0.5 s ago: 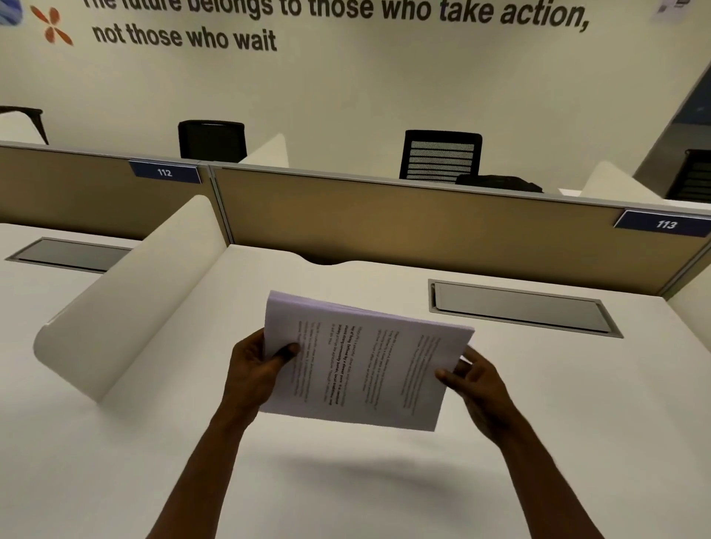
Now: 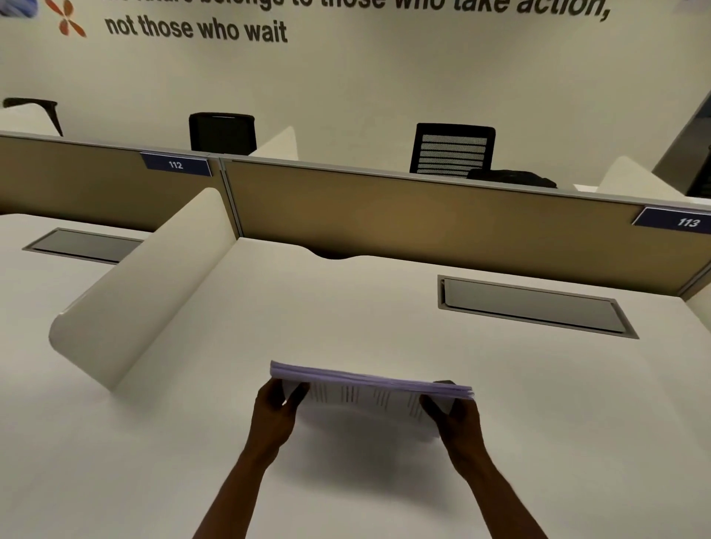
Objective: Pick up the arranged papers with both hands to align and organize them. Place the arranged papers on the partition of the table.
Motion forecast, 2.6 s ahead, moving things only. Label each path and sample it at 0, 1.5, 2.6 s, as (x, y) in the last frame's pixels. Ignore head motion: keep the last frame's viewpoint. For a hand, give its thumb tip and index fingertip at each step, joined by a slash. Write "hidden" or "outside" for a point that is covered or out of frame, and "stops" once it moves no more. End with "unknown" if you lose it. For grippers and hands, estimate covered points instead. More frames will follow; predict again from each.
stack of printed white papers: (369, 400) (303, 352) (246, 275)
left hand: (305, 383)/(304, 375) (237, 352)/(215, 355) (219, 265)/(214, 260)
right hand: (422, 401)/(425, 393) (330, 353)/(339, 328) (268, 270)/(277, 266)

